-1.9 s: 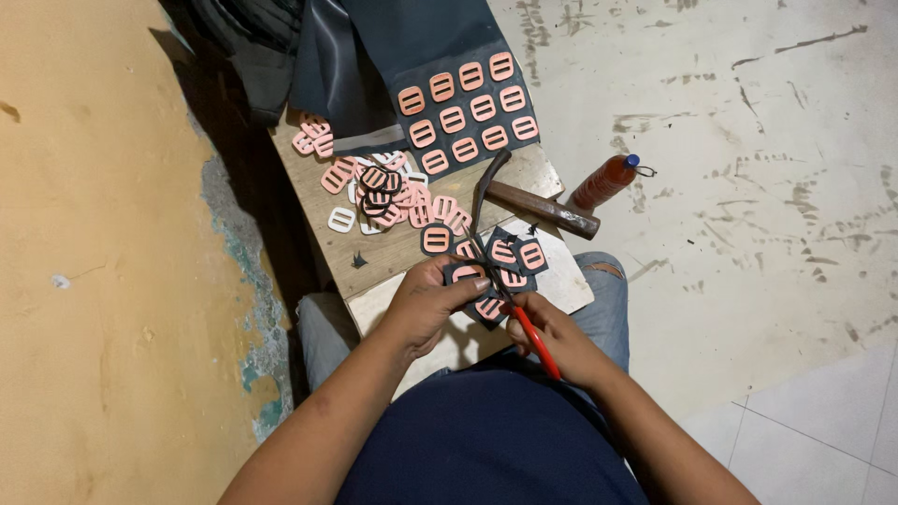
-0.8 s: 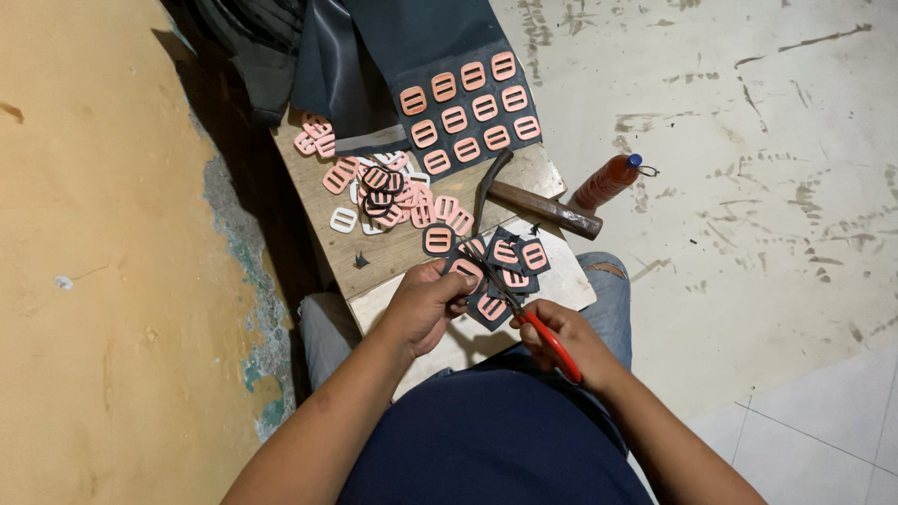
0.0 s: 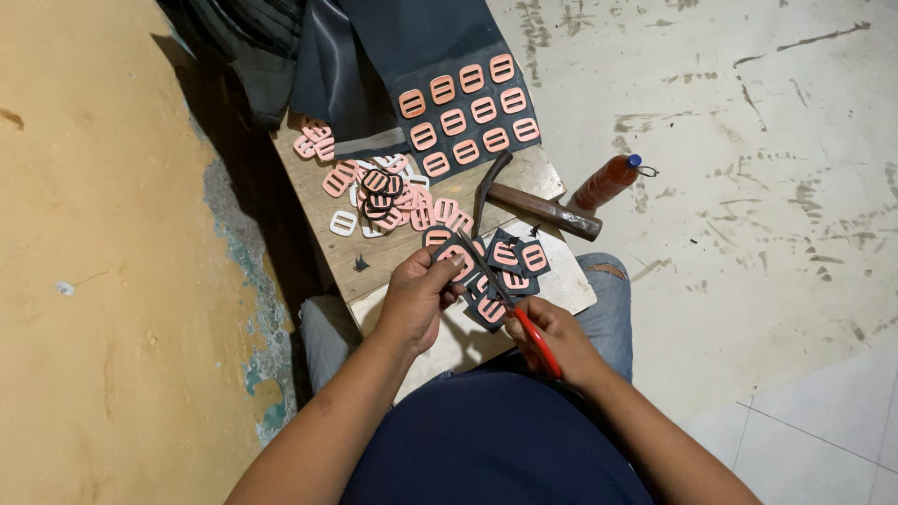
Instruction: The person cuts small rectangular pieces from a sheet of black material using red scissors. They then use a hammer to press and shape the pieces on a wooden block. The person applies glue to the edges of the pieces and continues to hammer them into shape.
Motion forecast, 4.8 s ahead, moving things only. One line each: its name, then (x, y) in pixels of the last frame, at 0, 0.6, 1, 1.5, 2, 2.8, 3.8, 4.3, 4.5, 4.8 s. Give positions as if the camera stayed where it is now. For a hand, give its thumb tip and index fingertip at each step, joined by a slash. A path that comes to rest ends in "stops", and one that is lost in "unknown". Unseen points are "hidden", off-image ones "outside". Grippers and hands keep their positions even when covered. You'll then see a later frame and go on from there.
red-handled scissors: (511, 306) (507, 301) (516, 305) (525, 313) (515, 311) (531, 305) (526, 304) (511, 300) stops
pink buckle on black backing: (455, 261) (461, 272) (460, 277) (456, 283) (463, 286) (446, 270) (433, 261) hidden hidden hidden
pink buckle on black backing: (491, 309) (491, 309) (491, 309) (491, 309) (491, 309) (491, 309) (470, 299) (458, 265) (464, 274) (468, 280)
left hand: (459, 259)/(459, 261) (471, 276)/(477, 271) (467, 279)/(471, 275) (462, 289)/(477, 280) (474, 290)/(484, 285) (457, 277)/(444, 259) (459, 299)/(459, 299) (465, 263)/(467, 250) (471, 274)/(476, 264) (475, 277)/(481, 271)
right hand: (510, 321)/(511, 326) (502, 316)/(500, 310) (514, 317)/(513, 326) (529, 334)/(532, 340) (516, 334)/(507, 325) (528, 319)/(528, 325) (522, 318)/(521, 322) (509, 315)/(496, 307) (506, 319)/(496, 310) (505, 321)/(495, 309)

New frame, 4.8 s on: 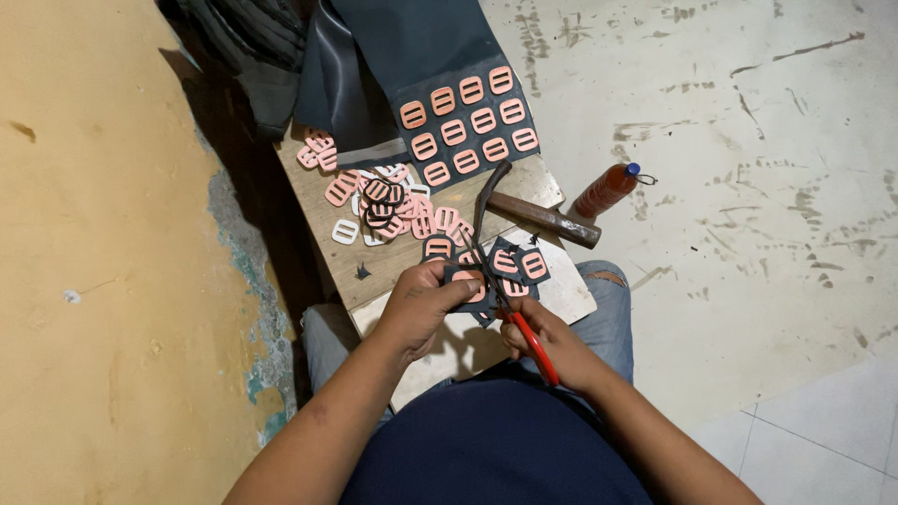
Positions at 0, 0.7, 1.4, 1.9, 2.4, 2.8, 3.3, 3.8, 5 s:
red-handled scissors: (508, 309) (519, 316) (506, 288) (495, 293) (498, 292) (510, 300) (503, 312) (503, 299) (513, 312)
pink buckle on black backing: (469, 286) (465, 293) (447, 253) (453, 258) (454, 255) (450, 255) (440, 253) (460, 272) (455, 270)
left hand: (476, 284)/(481, 278) (473, 293)/(481, 288) (449, 255)/(438, 246) (461, 261)/(449, 247) (464, 260)/(450, 248) (457, 263)/(449, 241) (449, 249)/(450, 244) (470, 272)/(474, 272) (461, 266)/(466, 261)
right hand: (506, 327)/(496, 316) (519, 336)/(522, 341) (507, 295)/(497, 304) (489, 305)/(484, 307) (496, 304)/(502, 319) (505, 312)/(509, 323) (501, 325)/(492, 324) (498, 313)/(490, 309) (510, 333)/(512, 333)

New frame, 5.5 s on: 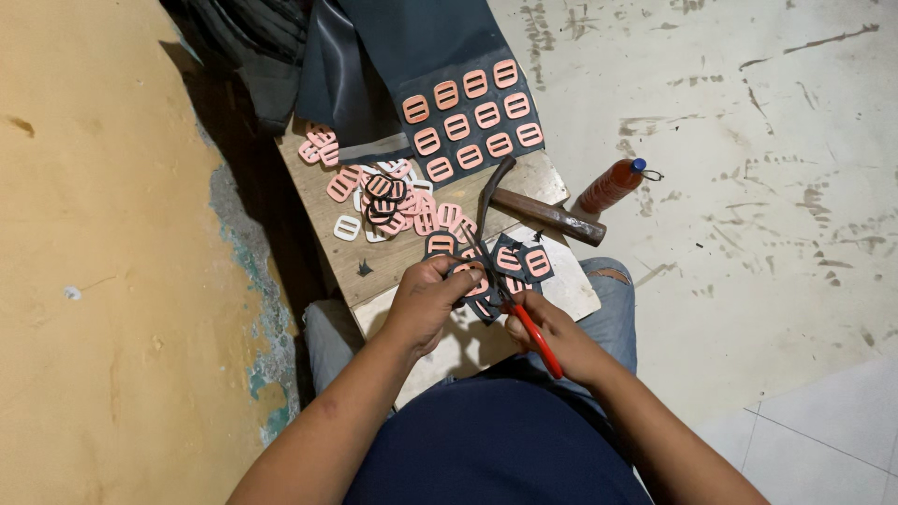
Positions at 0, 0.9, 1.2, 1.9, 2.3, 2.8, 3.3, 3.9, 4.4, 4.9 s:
red-handled scissors: (512, 304) (504, 302) (443, 293) (429, 297) stops
wooden-handled hammer: (539, 210) (539, 210) (539, 210) (529, 208) (543, 205) (532, 210) (551, 231) (594, 241) (623, 138) (616, 149)
pink buckle on black backing: (471, 278) (425, 258) (409, 261) (431, 272) (464, 277) (476, 236) (543, 165) (552, 197) stops
left hand: (477, 275)/(482, 271) (431, 251)/(434, 241) (408, 254)/(405, 245) (429, 262)/(427, 250) (461, 273)/(460, 262) (478, 231)/(472, 219) (539, 163)/(544, 147) (552, 194)/(554, 183) (547, 193)/(554, 187) (550, 195)/(545, 184)
right hand: (509, 322)/(503, 310) (504, 324)/(525, 300) (448, 316)/(452, 286) (533, 230)/(547, 207) (557, 231)/(579, 203) (507, 227)/(523, 191) (539, 251)/(538, 218) (556, 254)/(567, 240) (592, 177)/(610, 173) (576, 200)/(601, 188)

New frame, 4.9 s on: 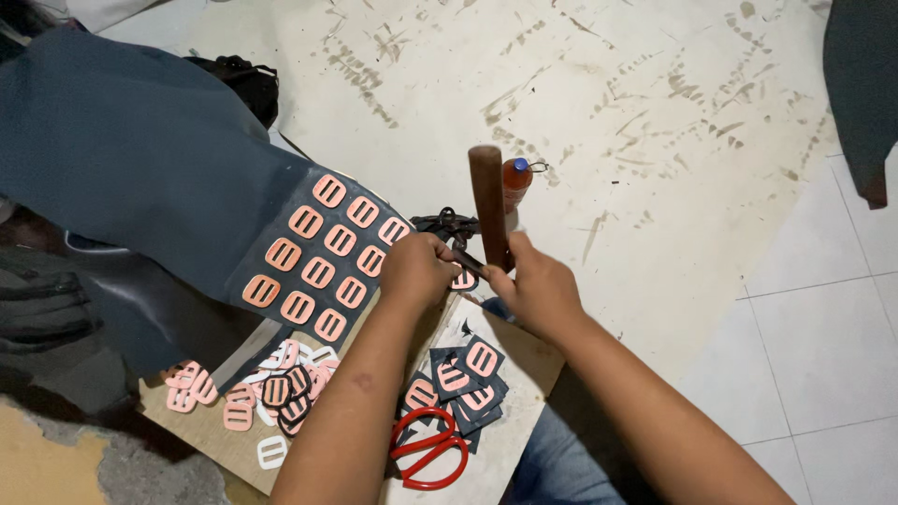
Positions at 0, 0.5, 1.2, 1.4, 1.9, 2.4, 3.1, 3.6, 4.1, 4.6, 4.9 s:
wooden-handled hammer: (491, 220) (487, 231) (482, 217) (479, 240) (502, 255) (522, 263) (536, 254) (486, 207) (481, 199) (496, 230) (464, 218)
left hand: (459, 271)/(448, 262) (442, 260)/(435, 250) (448, 257)/(439, 250) (450, 264)/(439, 252) (454, 276)/(432, 263) (452, 277)/(434, 262) (455, 268)/(451, 264) (456, 269)/(450, 264) (458, 268)/(450, 264) (453, 269)/(444, 262) (449, 269)/(445, 265)
right hand: (485, 272)/(501, 245) (484, 276)/(498, 249) (482, 267)/(492, 240) (491, 278)/(493, 254) (486, 288)/(504, 277) (493, 298)/(514, 284) (510, 296)/(528, 285) (484, 257)/(493, 229) (483, 256)/(491, 228) (497, 278)/(505, 257) (485, 265)/(486, 242)

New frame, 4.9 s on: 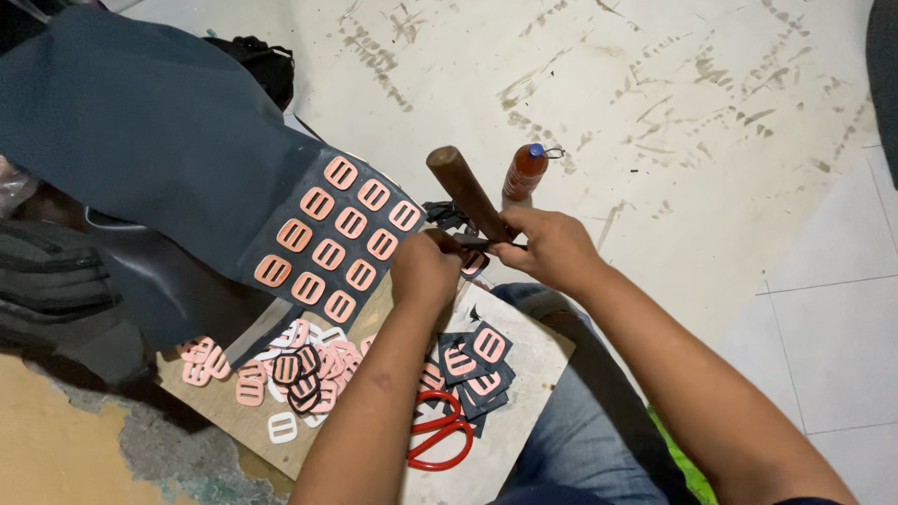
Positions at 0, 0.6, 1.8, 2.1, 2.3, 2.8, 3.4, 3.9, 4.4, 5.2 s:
wooden-handled hammer: (476, 203) (477, 202) (532, 209) (505, 194) (501, 238) (536, 234) (497, 191) (481, 199) (535, 220) (514, 383)
pink buckle on black backing: (474, 261) (471, 260) (467, 262) (466, 264) (466, 265) (467, 265) (466, 265) (465, 264) (461, 259) (425, 405)
left hand: (459, 255)/(455, 250) (452, 251)/(455, 248) (469, 258)/(458, 253) (468, 256)/(453, 251) (464, 253)/(449, 242) (470, 261)/(452, 252) (461, 253)/(452, 252) (458, 255)/(452, 251) (468, 262)/(444, 242) (433, 412)/(430, 381)
right hand: (495, 251)/(498, 228) (492, 252)/(497, 230) (503, 261)/(513, 257) (500, 254)/(507, 240) (503, 273)/(509, 255) (500, 275)/(519, 279) (492, 251)/(500, 237) (498, 252)/(501, 235) (509, 270)/(521, 265) (510, 408)/(506, 380)

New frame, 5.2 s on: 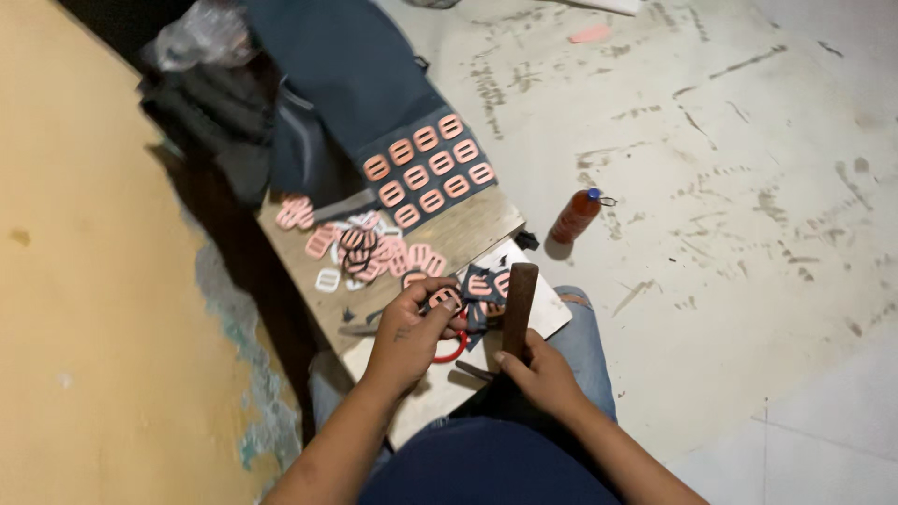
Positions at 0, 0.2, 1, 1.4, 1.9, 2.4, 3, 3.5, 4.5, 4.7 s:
wooden-handled hammer: (516, 320) (496, 312) (459, 308) (452, 299) stops
pink buckle on black backing: (445, 300) (434, 311) (440, 329) (453, 329) (472, 339) (472, 332) (470, 321) (466, 321) (470, 333) (474, 327)
left hand: (450, 304)/(455, 287) (440, 316)/(437, 297) (444, 330)/(439, 311) (458, 328)/(459, 315) (469, 328)/(475, 327) (470, 320)/(472, 327) (469, 315)/(464, 324) (463, 321)/(460, 317) (453, 328)/(462, 326) (463, 333)/(471, 327)
right hand: (500, 358)/(505, 340) (489, 347)/(499, 332) (469, 339)/(492, 330) (492, 310)/(478, 316) (495, 327)/(485, 332) (499, 317)/(484, 325) (500, 318)/(485, 325) (488, 333)/(476, 316) stops

